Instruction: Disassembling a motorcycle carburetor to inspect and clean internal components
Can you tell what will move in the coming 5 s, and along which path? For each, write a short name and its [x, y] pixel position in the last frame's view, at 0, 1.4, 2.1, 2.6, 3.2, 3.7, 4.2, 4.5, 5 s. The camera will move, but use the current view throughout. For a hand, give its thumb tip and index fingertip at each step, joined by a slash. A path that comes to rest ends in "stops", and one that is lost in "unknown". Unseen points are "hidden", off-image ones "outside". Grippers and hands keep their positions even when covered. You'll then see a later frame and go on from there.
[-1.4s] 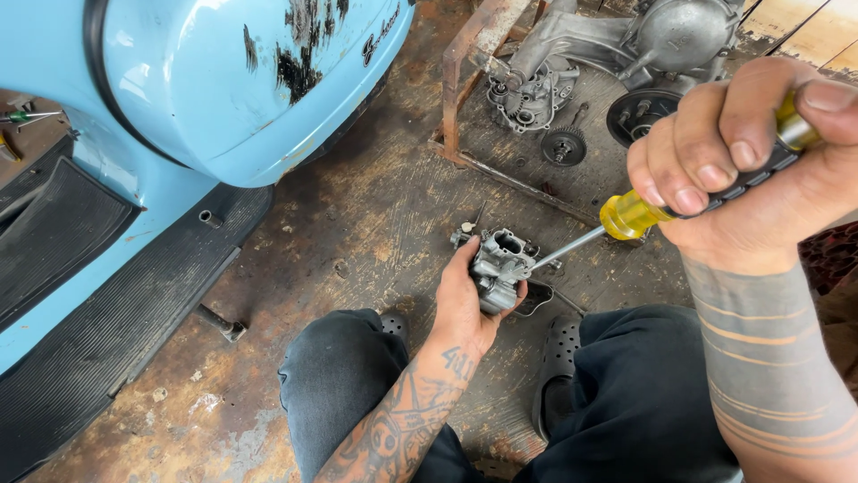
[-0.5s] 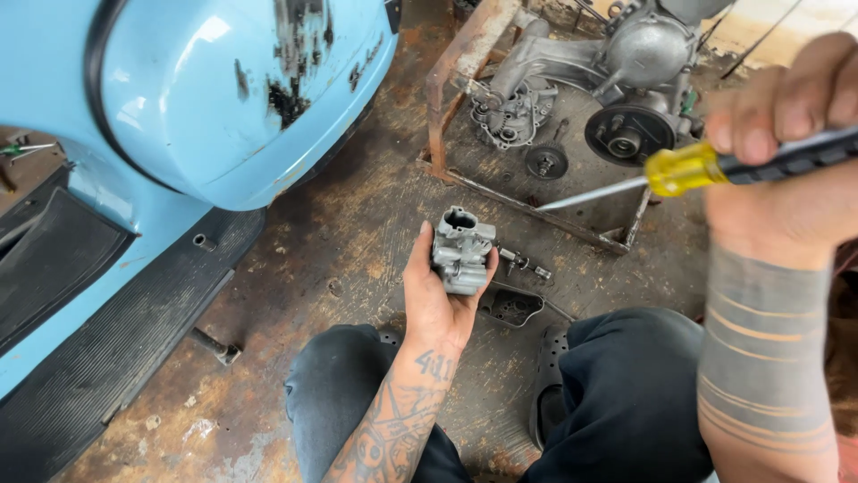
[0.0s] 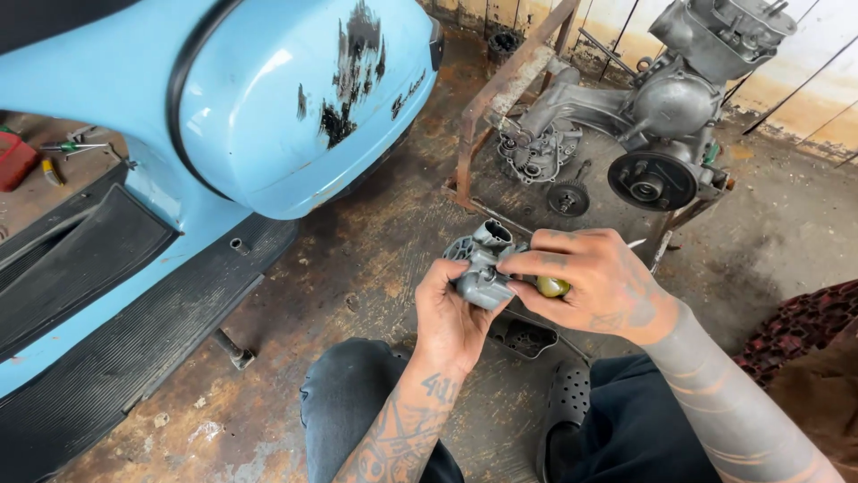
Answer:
gray metal carburetor body: [485, 266] [451, 263] [464, 262] [471, 261] [469, 259] [470, 254] [464, 254] [460, 258] [466, 261]
yellow and black screwdriver: [560, 282] [561, 292] [556, 295] [555, 286] [543, 291] [541, 275] [523, 282] [533, 282] [562, 289]
left hand: [466, 257]/[474, 253] [483, 293]/[405, 249] [500, 290]/[419, 263] [503, 289]/[427, 268] [500, 291]/[424, 263] [493, 288]/[432, 251] [486, 282]/[429, 251] [477, 284]/[426, 256] [477, 298]/[427, 248]
right hand: [516, 275]/[498, 270] [508, 294]/[508, 268] [519, 277]/[530, 259] [521, 280]/[532, 259] [520, 271]/[532, 255] [516, 286]/[522, 268] [504, 277]/[519, 260] [514, 290]/[520, 269] [523, 300]/[527, 275]

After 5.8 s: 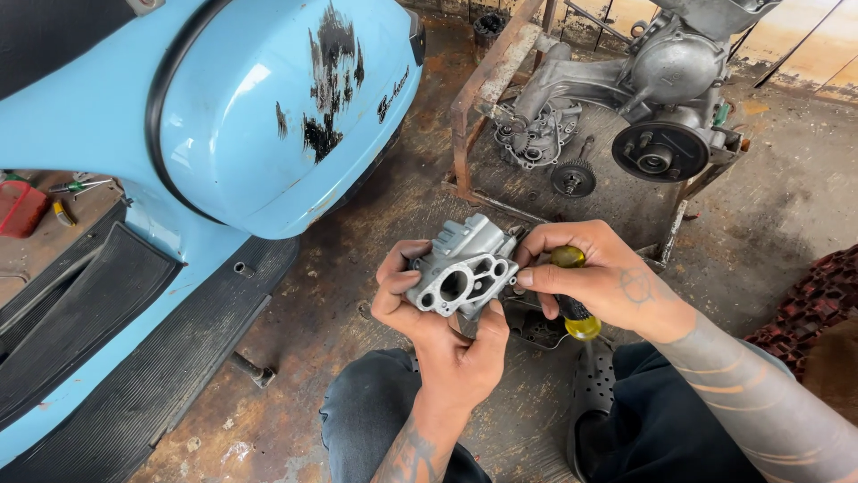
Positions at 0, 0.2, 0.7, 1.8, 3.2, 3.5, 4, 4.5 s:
gray metal carburetor body: [465, 270] [455, 268] [459, 262] [448, 263] [528, 298] [531, 330] [539, 355] [533, 358]
yellow and black screwdriver: [574, 303] [562, 285] [550, 285] [584, 280] [565, 306] [573, 336] [573, 360] [570, 365]
left hand: [487, 304]/[417, 276] [479, 301]/[405, 268] [475, 305]/[416, 258] [450, 298]/[409, 254] [498, 324]/[506, 288] [508, 365]/[520, 344] [519, 391]/[529, 366] [511, 389]/[514, 370]
right hand: [526, 284]/[522, 281] [523, 286]/[519, 275] [517, 289]/[518, 267] [526, 302]/[533, 232] [528, 353]/[513, 234] [538, 393]/[509, 276] [550, 420]/[513, 308] [547, 421]/[511, 309]

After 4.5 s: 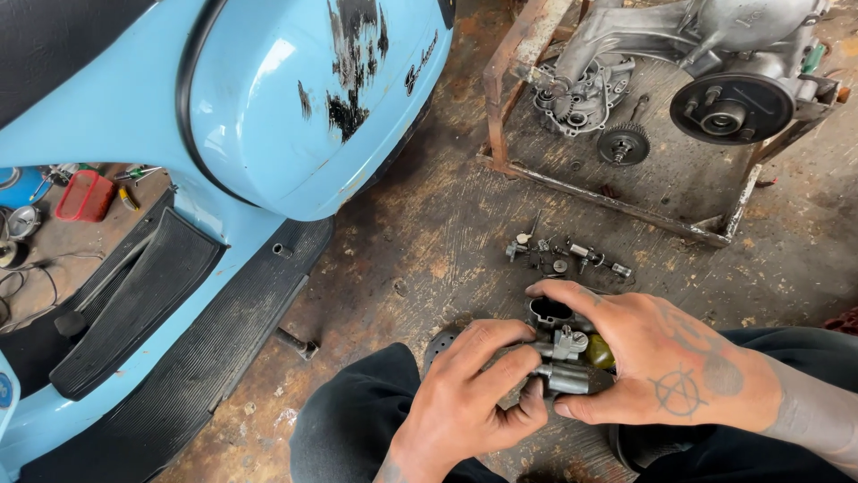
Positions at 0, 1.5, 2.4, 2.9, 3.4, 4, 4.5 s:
gray metal carburetor body: [558, 346] [566, 346] [566, 346] [566, 358] [565, 365] [555, 364] [554, 361]
yellow and black screwdriver: [601, 353] [614, 353] [612, 352] [616, 364] [612, 366] [600, 364] [597, 367]
left hand: [531, 380]/[532, 363] [544, 388]/[534, 369] [540, 387]/[545, 357] [535, 383]/[549, 370] [549, 403]/[556, 377] [546, 409]/[550, 393] [545, 411]/[552, 388]
right hand: [574, 411]/[535, 290] [584, 412]/[541, 286] [580, 410]/[542, 283] [590, 425]/[542, 297] [586, 431]/[534, 311] [574, 434]/[514, 310] [569, 430]/[513, 305]

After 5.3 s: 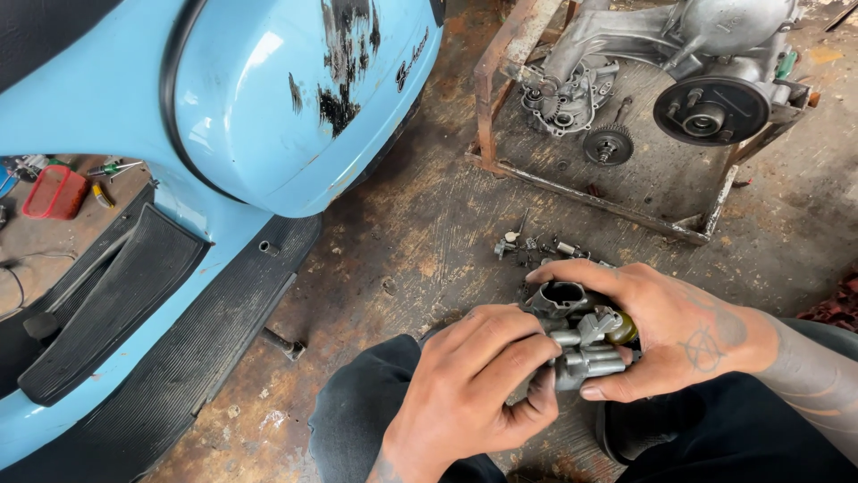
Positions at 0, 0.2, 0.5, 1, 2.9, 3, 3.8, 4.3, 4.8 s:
gray metal carburetor body: [574, 335] [576, 329] [573, 317] [570, 317] [593, 236] [575, 208] [632, 174] [613, 194] [621, 203]
yellow and black screwdriver: [622, 329] [625, 324] [621, 318] [615, 321] hidden hidden [669, 194] [651, 209] [661, 218]
left hand: [548, 366]/[553, 348] [537, 362]/[552, 340] [541, 360]/[560, 331] [555, 366]/[566, 331] unknown
right hand: [595, 395]/[534, 282] [596, 389]/[540, 273] [592, 380]/[542, 264] [588, 380]/[541, 263] [601, 278]/[591, 200] [631, 252]/[646, 151] [603, 233]/[626, 126] [595, 254]/[604, 146] [609, 262]/[605, 152]

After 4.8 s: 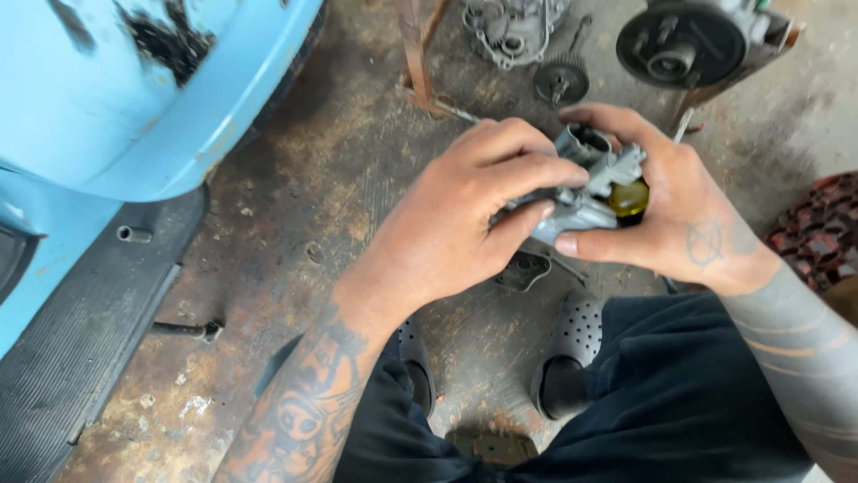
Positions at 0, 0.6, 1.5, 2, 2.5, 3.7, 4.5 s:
gray metal carburetor body: [585, 185] [594, 223] [593, 219] [576, 257] [543, 313] [540, 350] [538, 343]
yellow and black screwdriver: [629, 201] [639, 230] [646, 230] [638, 280] [612, 361] [690, 430] [693, 405]
left hand: [544, 209]/[581, 184] [567, 252]/[580, 237] [584, 271]/[608, 203] [579, 351]/[563, 175] [501, 388]/[540, 216] [442, 372]/[573, 236] [418, 413]/[551, 231]
right hand: [568, 252]/[567, 120] [581, 289]/[559, 153] [590, 283]/[569, 150] [582, 310]/[608, 158] [509, 363]/[589, 231] [586, 394]/[626, 336] [597, 370]/[642, 314]

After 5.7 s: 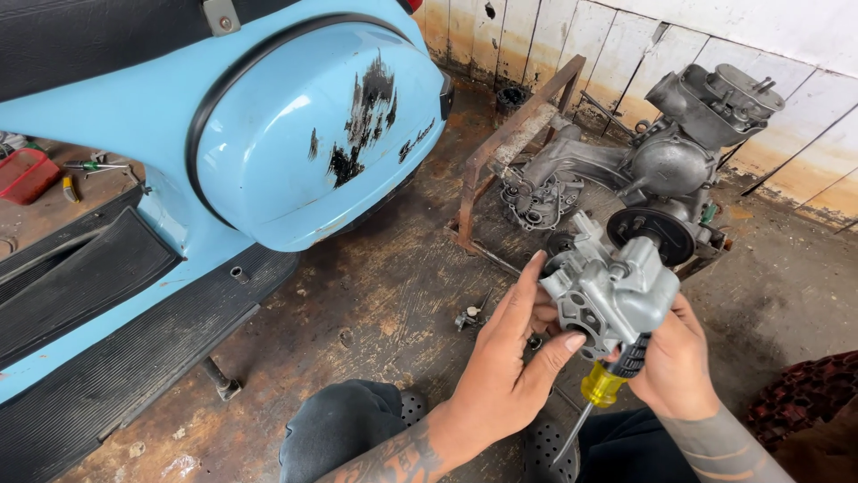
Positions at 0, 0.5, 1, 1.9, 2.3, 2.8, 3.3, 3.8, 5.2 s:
gray metal carburetor body: [610, 286] [602, 292] [578, 308] [554, 335] [550, 344] [550, 349] [550, 357] stops
yellow and black screwdriver: [613, 373] [601, 374] [639, 352] [636, 398] stops
left hand: [575, 341]/[546, 257] [575, 341]/[555, 270] [531, 312]/[561, 266] [505, 307]/[575, 301] [501, 310]/[589, 299] [499, 311]/[591, 303] [496, 314]/[595, 310] [498, 313]/[593, 313] [485, 297]/[593, 317]
right hand: [640, 301]/[628, 285] [631, 300]/[620, 272] [627, 324]/[632, 288] [555, 388]/[577, 369] [553, 392]/[561, 382] [551, 400]/[555, 395] [548, 419]/[557, 410] stops

